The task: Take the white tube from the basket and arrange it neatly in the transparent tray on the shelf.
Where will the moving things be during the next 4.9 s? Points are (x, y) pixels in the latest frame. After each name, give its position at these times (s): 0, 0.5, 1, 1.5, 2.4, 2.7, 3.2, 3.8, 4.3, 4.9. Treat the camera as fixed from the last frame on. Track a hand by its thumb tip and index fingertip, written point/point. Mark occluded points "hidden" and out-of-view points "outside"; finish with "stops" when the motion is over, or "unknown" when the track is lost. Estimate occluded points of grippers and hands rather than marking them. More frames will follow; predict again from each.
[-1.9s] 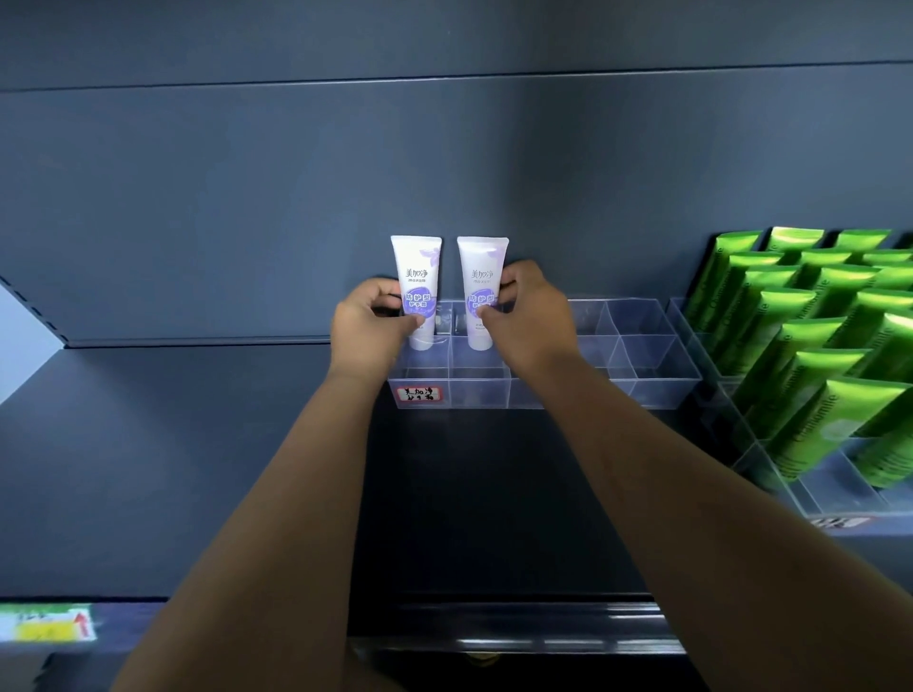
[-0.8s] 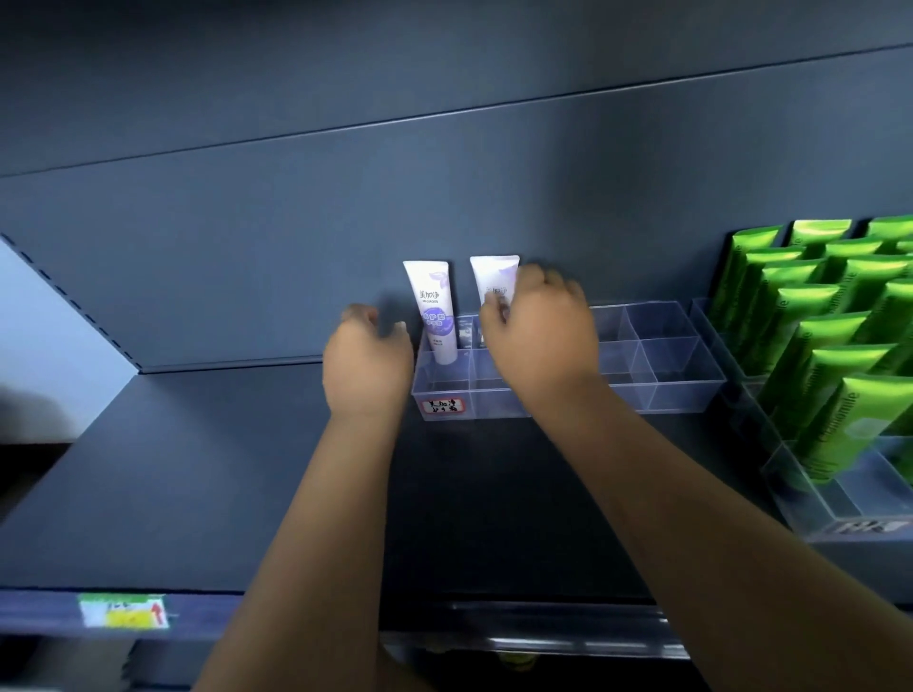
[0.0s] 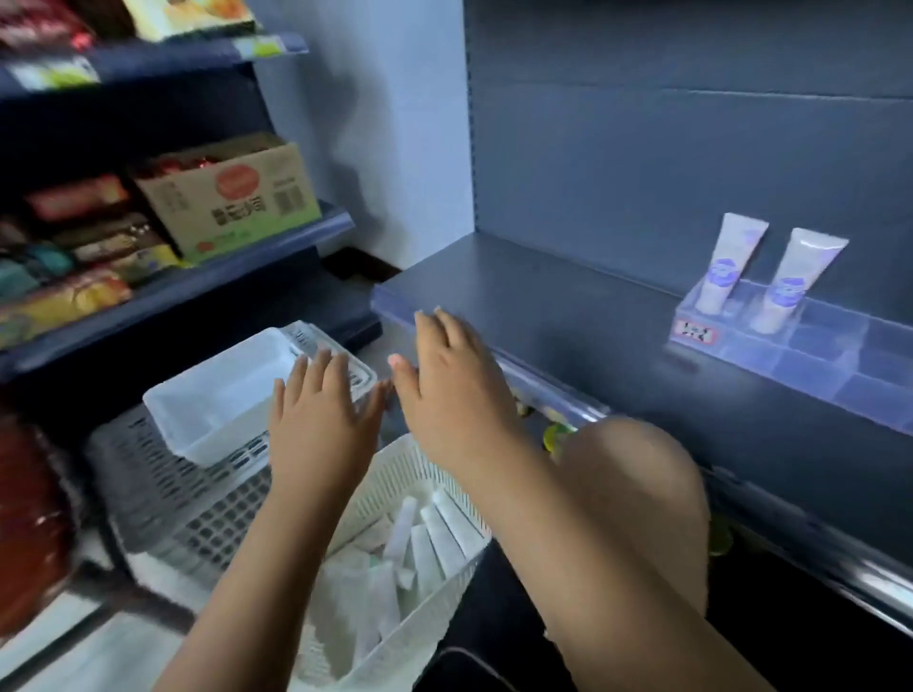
white tube with purple label: hidden (343, 635) hidden hidden (362, 544) (360, 453) (425, 307) (764, 212) (779, 166) (721, 198)
white tube with green label: hidden (381, 603) (381, 603) (383, 585) (399, 517) (404, 445) (508, 303) outside (816, 249) (726, 277)
left hand: (381, 384)/(339, 358) (331, 557)/(299, 540) (364, 626)/(352, 614) (367, 612)/(365, 617) (370, 550)/(372, 541) (362, 467)/(365, 460) (433, 329)/(436, 313) (740, 242)/(766, 226) (755, 199)/(775, 177) (706, 226)/(722, 204)
right hand: (400, 356)/(425, 325) (386, 539)/(403, 529) (406, 573)/(410, 572) (371, 601)/(381, 603) (393, 506)/(399, 519) (399, 438)/(401, 450) (505, 292)/(507, 319) outside (815, 255)/(820, 246) (721, 280)/(733, 280)

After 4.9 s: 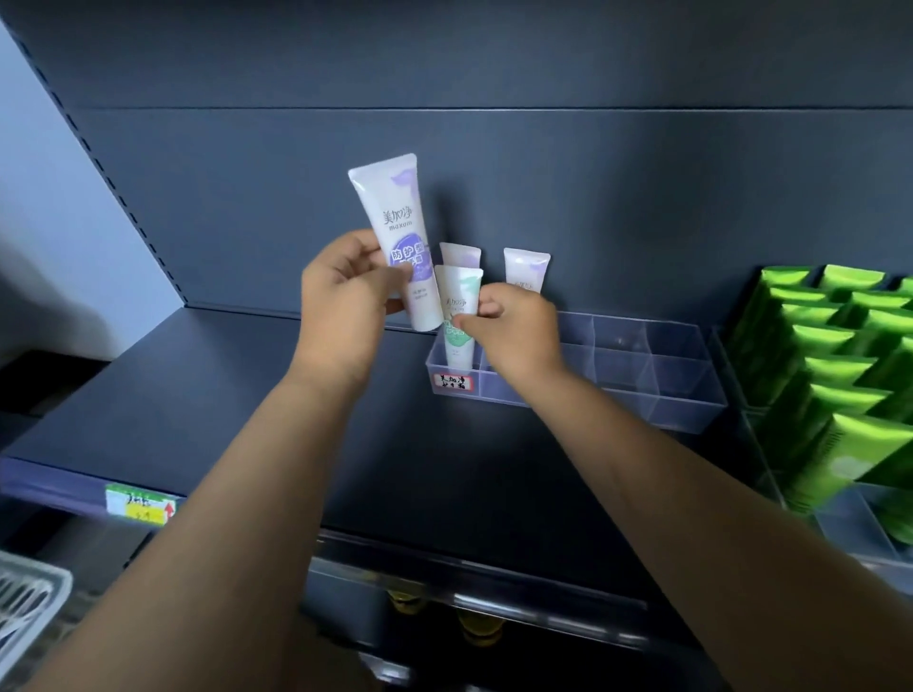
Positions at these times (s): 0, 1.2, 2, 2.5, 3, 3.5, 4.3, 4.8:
white tube with purple label: (404, 245) (589, 278) (574, 297) (573, 297) (571, 313) stops
left hand: (404, 280)/(411, 250) (588, 285)/(599, 266) (584, 320)/(594, 306) (578, 310)/(586, 315) (577, 325)/(563, 323) (239, 594)/(135, 481) outside outside
right hand: (455, 321)/(467, 316) (615, 291)/(605, 271) (594, 321)/(582, 296) (589, 309)/(587, 306) (631, 293)/(628, 328) (323, 538)/(366, 422) outside unknown

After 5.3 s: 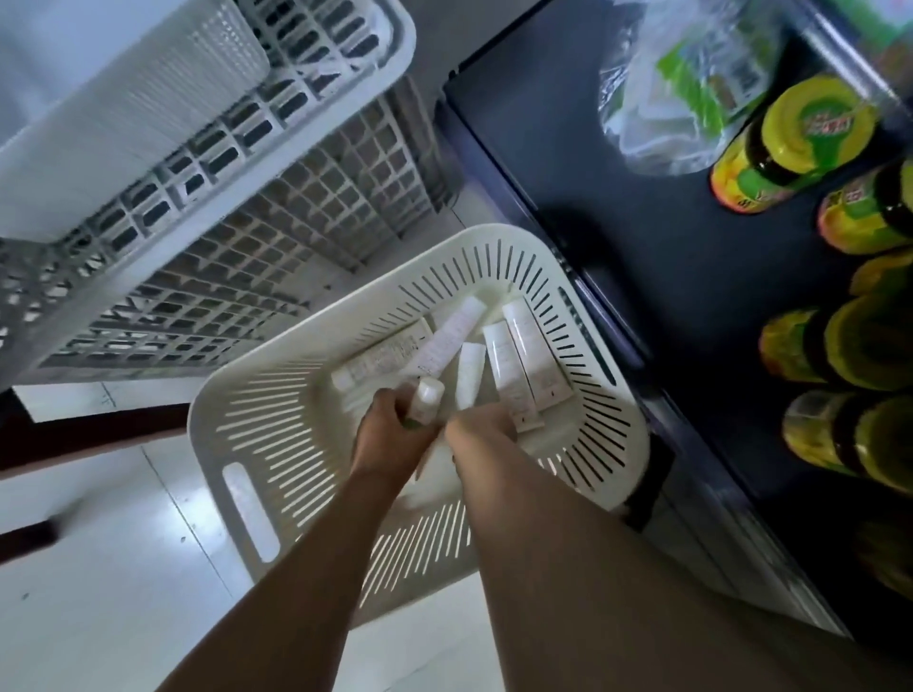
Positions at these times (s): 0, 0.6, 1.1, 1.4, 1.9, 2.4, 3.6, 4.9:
white tube with green label: (422, 404) (411, 382) (413, 376) (361, 399) hidden hidden hidden hidden
white tube with green label: (469, 380) (446, 344) (458, 329) (441, 332) hidden hidden hidden hidden
left hand: (443, 422)/(411, 411) (430, 367)/(405, 370) (431, 360)/(408, 347) (381, 374)/(362, 352) unknown
right hand: (464, 419)/(472, 414) (440, 351)/(442, 331) (455, 315)/(462, 313) (444, 286)/(450, 295) unknown

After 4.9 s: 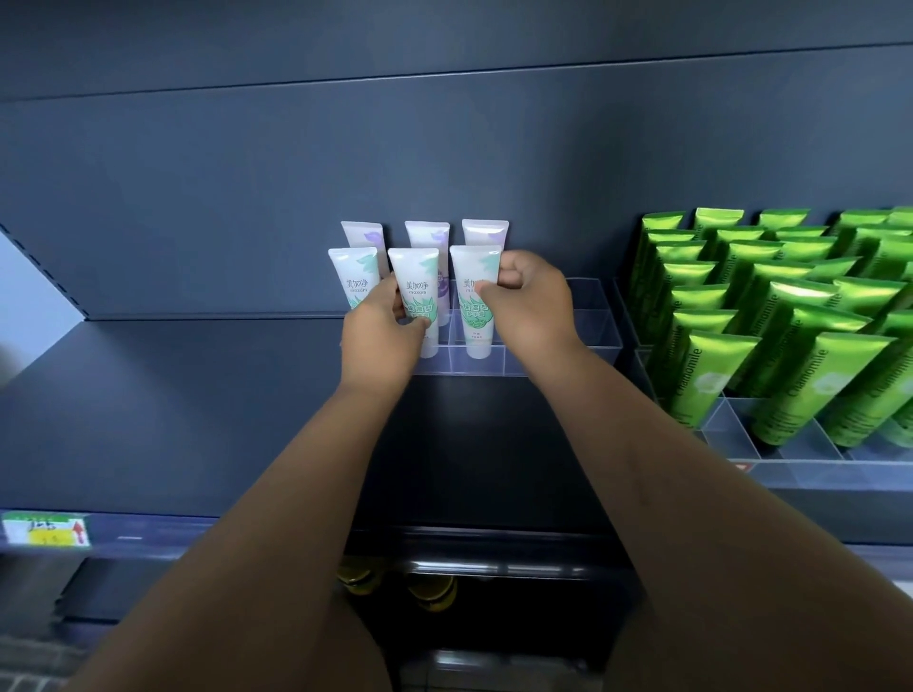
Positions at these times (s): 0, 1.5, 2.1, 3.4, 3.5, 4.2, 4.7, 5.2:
white tube with green label: (419, 300) (417, 297) (407, 278) stops
white tube with green label: (476, 300) (479, 300) (497, 322) stops
white tube with green label: outside outside outside outside outside outside outside (102, 674)
left hand: (420, 324)/(421, 295) (423, 333)/(434, 321) (131, 533)/(18, 486) outside outside outside outside outside
right hand: (485, 286)/(483, 265) (493, 281)/(488, 278) (184, 493)/(244, 384) outside outside outside outside outside

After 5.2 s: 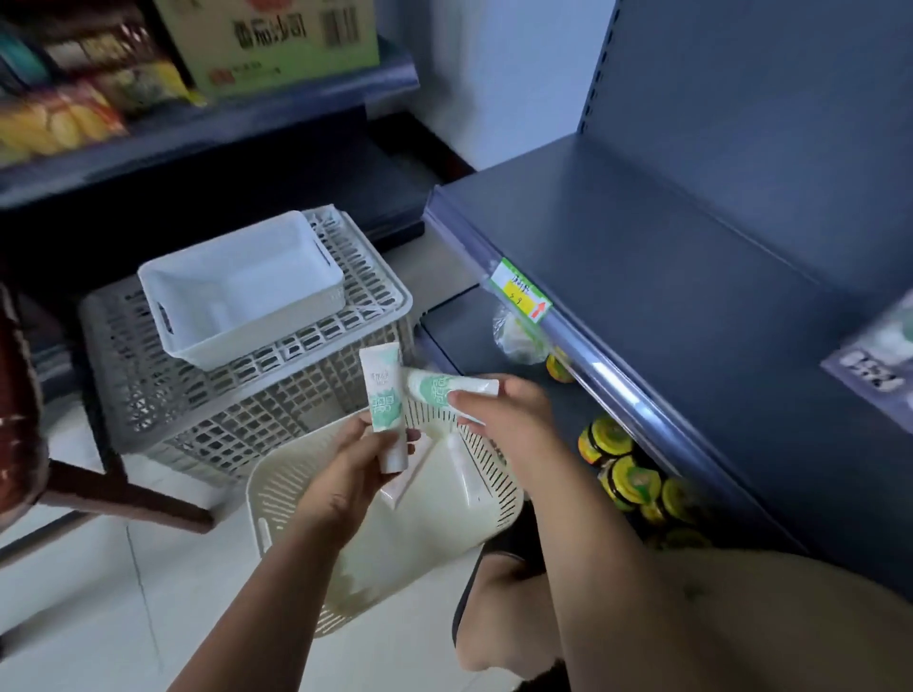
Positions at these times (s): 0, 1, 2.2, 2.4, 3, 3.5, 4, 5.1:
white tube with green label: (385, 407) outside outside outside outside outside outside outside
white tube with green label: (448, 390) outside outside outside outside outside outside outside
left hand: (400, 435)/(401, 420) outside outside outside outside outside outside outside
right hand: (449, 399)/(458, 394) outside outside outside outside outside outside outside

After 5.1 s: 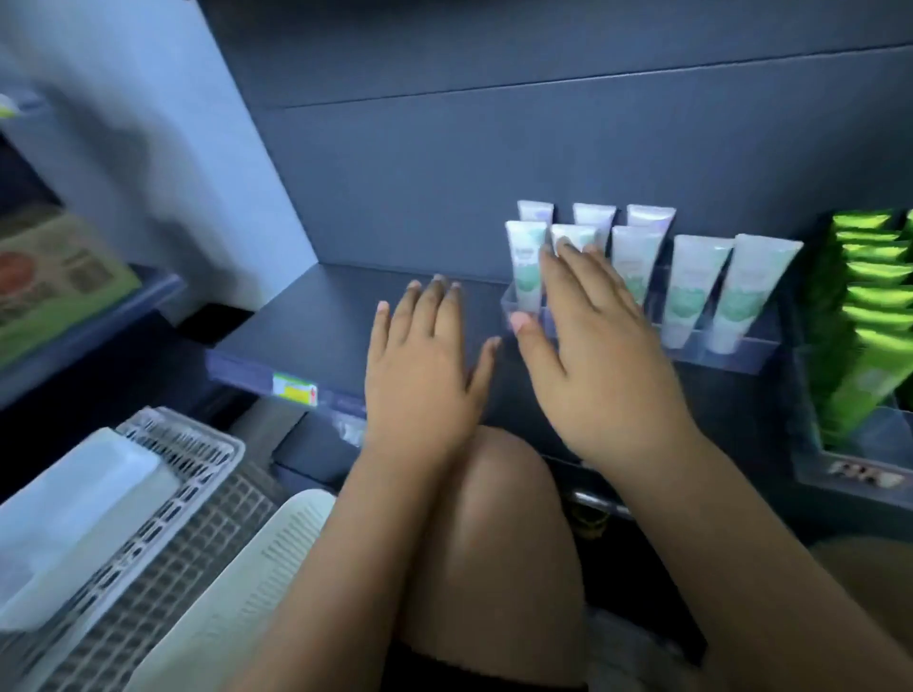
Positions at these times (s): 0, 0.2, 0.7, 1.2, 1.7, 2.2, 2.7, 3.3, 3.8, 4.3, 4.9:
white tube with purple label: hidden (317, 602) (317, 602) (317, 602) (298, 595) (257, 564) (176, 423) (494, 134) (709, 118) (734, 178) (704, 226)
white tube with purple label: hidden (374, 567) (374, 567) (374, 567) (360, 571) (294, 539) (264, 373) (595, 116) (800, 124) (778, 186) (742, 244)
left hand: (487, 339)/(449, 295) (274, 459)/(234, 415) (234, 624)/(199, 617) (319, 640)/(289, 621) (280, 622)/(281, 614) (224, 567)/(227, 562) (119, 402)/(125, 385) (474, 35)/(483, 25) (715, 37)/(721, 29) (763, 119)/(773, 107) (731, 183)/(741, 178)
right hand: (523, 308)/(552, 246) (278, 454)/(303, 381) (271, 607)/(288, 559) (319, 624)/(370, 567) (351, 591)/(370, 563) (272, 527)/(280, 533) (227, 342)/(227, 341) outside outside/(874, 8) (858, 94)/(836, 115) (790, 199)/(772, 207)

